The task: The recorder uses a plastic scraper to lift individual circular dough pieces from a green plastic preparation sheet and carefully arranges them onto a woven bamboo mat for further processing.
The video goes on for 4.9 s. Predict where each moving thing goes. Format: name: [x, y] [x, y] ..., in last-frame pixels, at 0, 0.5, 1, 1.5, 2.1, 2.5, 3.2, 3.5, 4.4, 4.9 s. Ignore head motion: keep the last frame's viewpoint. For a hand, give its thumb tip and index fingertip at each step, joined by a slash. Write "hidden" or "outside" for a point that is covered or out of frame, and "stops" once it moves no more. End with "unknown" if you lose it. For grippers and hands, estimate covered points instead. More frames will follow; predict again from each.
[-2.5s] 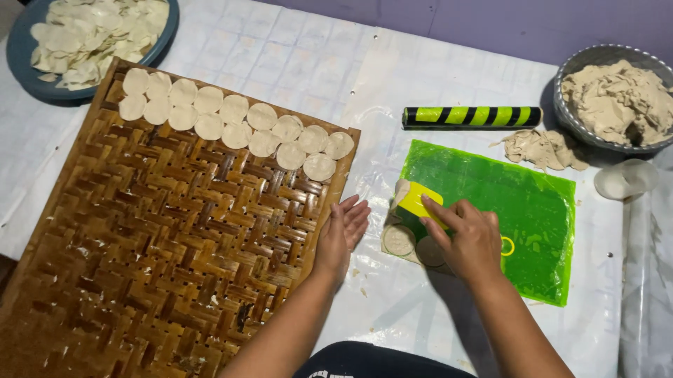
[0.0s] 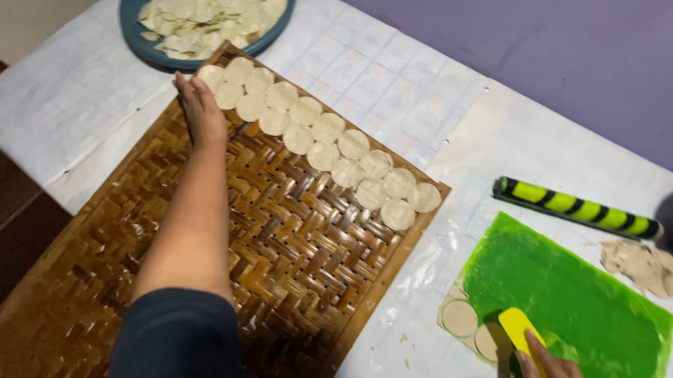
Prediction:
yellow plastic scraper: hidden outside outside outside [510, 311] [486, 376] outside outside [646, 284] [547, 332]
round dough piece: [209, 78] [221, 111] stops
round dough piece trimmings: hidden [474, 310] [474, 310] [474, 310] [477, 312] outside outside outside hidden hidden
left hand: [199, 80]/[178, 72] [411, 292]/[396, 239] [466, 369]/[452, 322] [469, 377]/[452, 328] outside/[448, 328] [455, 377]/[442, 324] outside/[468, 340] outside/[495, 367] outside/[477, 355] outside/[474, 349]

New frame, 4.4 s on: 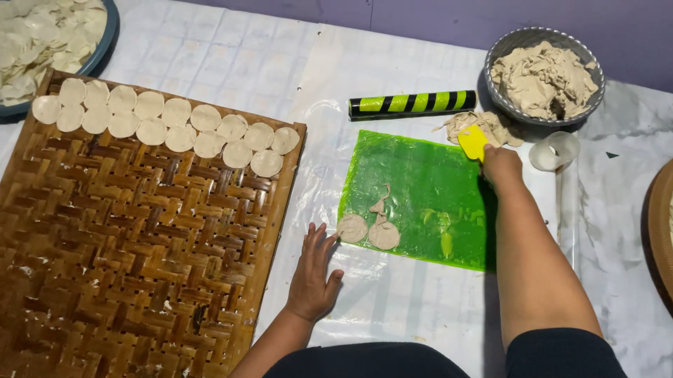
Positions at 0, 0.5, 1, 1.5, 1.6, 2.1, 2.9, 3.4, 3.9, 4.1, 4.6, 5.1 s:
yellow plastic scraper: [474, 144] [398, 203] [402, 212] [486, 133] [490, 142] [425, 211] [409, 246] [392, 258] [391, 254] [396, 252] stops
round dough piece: [384, 235] [384, 235] [384, 235] [384, 235] [384, 235] [384, 235] [383, 236] [364, 252] [309, 230] [279, 213] [272, 194] [269, 193]
left hand: [344, 268]/[335, 234] [342, 263]/[332, 232] [341, 263]/[333, 232] [343, 261]/[334, 231] [342, 261]/[333, 231] [340, 260]/[331, 230] [304, 247]/[314, 230] [308, 229]/[351, 230] [266, 230]/[271, 202] [241, 213]/[242, 185] [245, 186]/[234, 163] [246, 185]/[244, 177]
right hand: [490, 141]/[488, 150] [407, 218]/[417, 218] [420, 223]/[402, 208] [487, 143]/[483, 154] [493, 154]/[492, 167] [436, 226]/[439, 216] [412, 264]/[415, 241] [400, 280]/[394, 248] [396, 277]/[397, 250] [402, 274]/[404, 248] stops

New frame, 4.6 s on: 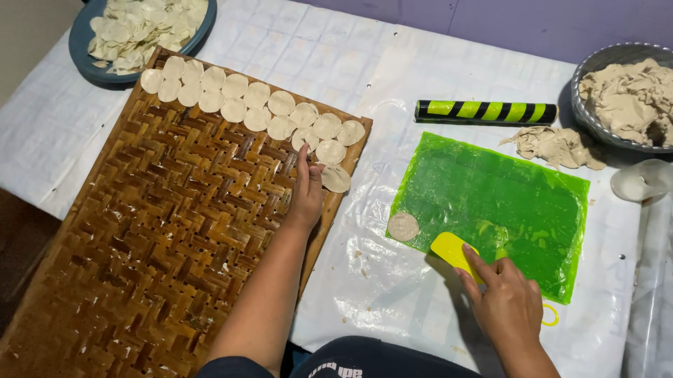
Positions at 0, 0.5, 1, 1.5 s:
yellow plastic scraper: [455, 253] [454, 250] [445, 245] [430, 235]
left hand: [314, 166]/[305, 145] [317, 165]/[314, 158] [377, 241]/[378, 236] [367, 230]/[361, 224]
right hand: [459, 276]/[466, 251] [457, 274]/[464, 250] [444, 261]/[452, 240] [432, 254]/[437, 235]

